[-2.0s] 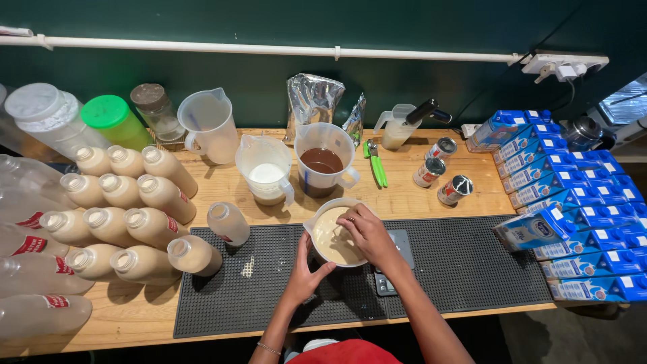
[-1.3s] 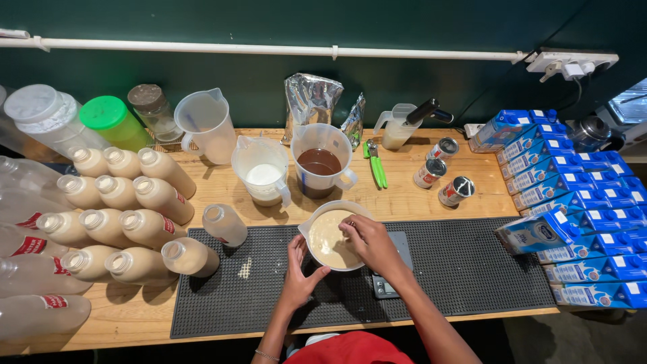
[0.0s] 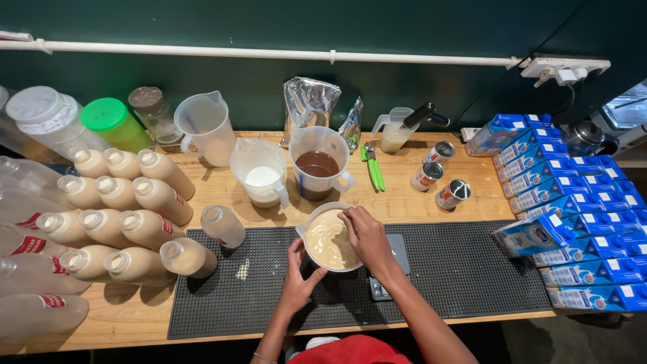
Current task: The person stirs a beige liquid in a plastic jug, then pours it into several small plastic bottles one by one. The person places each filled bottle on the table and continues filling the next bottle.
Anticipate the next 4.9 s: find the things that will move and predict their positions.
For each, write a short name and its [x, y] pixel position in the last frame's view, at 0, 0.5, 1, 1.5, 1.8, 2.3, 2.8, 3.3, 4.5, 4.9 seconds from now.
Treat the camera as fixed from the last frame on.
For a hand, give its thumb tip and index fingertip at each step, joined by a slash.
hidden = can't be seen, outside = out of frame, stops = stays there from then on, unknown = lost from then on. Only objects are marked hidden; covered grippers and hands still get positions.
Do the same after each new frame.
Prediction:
long metal bar spoon: [341, 224] [339, 234] [338, 230] [354, 216] [346, 223] [341, 233] [335, 233] [341, 223] [340, 234] [331, 235]
left hand: [326, 274]/[303, 244] [300, 263]/[305, 260] [310, 268]/[300, 246] [319, 267]/[301, 243] stops
right hand: [342, 224]/[341, 224] [339, 231]/[341, 232] [339, 225]/[335, 228] [353, 221]/[355, 225] [349, 220]/[348, 222] [340, 231]/[341, 237] [339, 228]/[337, 232] [341, 226]/[343, 226] [339, 231]/[340, 239] [333, 232]/[332, 238]

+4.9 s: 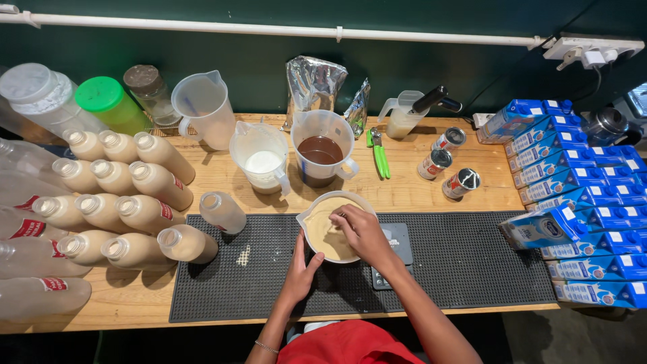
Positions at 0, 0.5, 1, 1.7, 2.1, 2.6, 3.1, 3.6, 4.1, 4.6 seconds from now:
long metal bar spoon: [333, 225] [343, 216] [333, 225] [338, 225] [333, 224] [344, 213] [333, 224] [339, 209] [342, 215] [329, 222]
right hand: [335, 222]/[334, 229] [341, 218]/[346, 220] [333, 221]/[333, 228] [338, 221]/[337, 228] [338, 218]/[336, 223] [342, 213]/[346, 214] [335, 217]/[336, 225] [341, 210]/[340, 211] [339, 214]/[343, 219] [333, 217]/[331, 221]

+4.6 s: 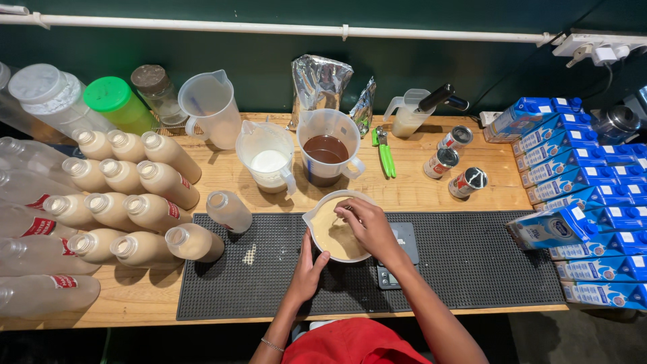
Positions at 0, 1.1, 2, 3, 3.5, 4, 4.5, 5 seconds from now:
long metal bar spoon: [336, 220] [341, 214] [342, 222] [356, 216] [361, 217] [360, 222] [394, 240] [412, 238]
right hand: [340, 215]/[338, 219] [344, 212]/[340, 216] [340, 221]/[340, 225] [352, 214]/[353, 217] [357, 213]/[358, 213] [362, 214]/[361, 216] [425, 235]/[416, 239] [453, 231]/[442, 236]

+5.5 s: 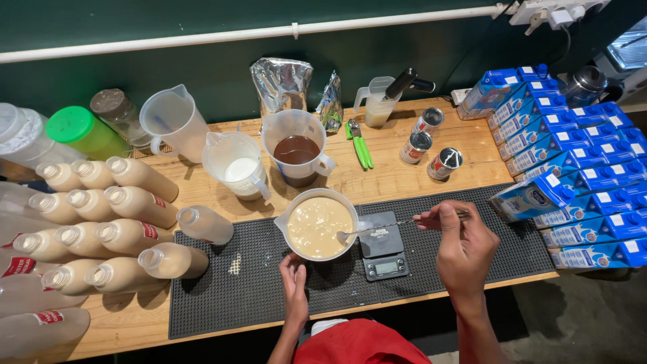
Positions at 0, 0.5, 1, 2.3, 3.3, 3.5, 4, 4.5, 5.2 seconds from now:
plastic jug of beige liquid: [319, 226] [319, 226] [319, 226] [319, 226] [323, 228] [325, 227] [325, 226] [306, 240] [222, 289]
long metal bar spoon: [396, 223] [411, 218] [441, 166] [416, 93] stops
left hand: [302, 273]/[297, 260] [370, 275]/[373, 265] [406, 230]/[401, 216] [360, 280]/[358, 267] [296, 251]/[287, 232] [301, 250]/[289, 231] [296, 252]/[286, 233] [202, 294]/[206, 277] [164, 271]/[156, 253]
right hand: [446, 211]/[434, 217] [494, 205]/[479, 211] [521, 174]/[509, 177] [380, 220]/[378, 214] [361, 215]/[353, 197] [353, 218]/[345, 197] [366, 215]/[355, 200] [344, 231]/[328, 217] [263, 288]/[253, 267]

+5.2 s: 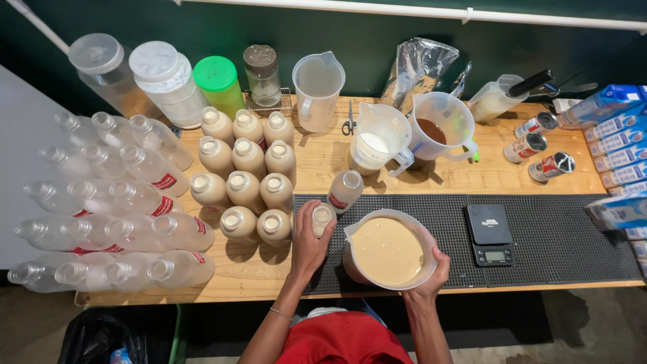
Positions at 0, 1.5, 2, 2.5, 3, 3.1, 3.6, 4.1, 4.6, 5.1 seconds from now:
small plastic bottle with red label: [320, 221] [327, 239] stops
left hand: [333, 226]/[321, 208] [342, 245]/[331, 225] [342, 246]/[331, 226] [341, 247]/[331, 226] [338, 247]/[332, 225] stops
right hand: [436, 254]/[417, 235] [433, 235]/[416, 220] [434, 236]/[419, 220] [434, 236]/[420, 220] [433, 235]/[419, 219] stops

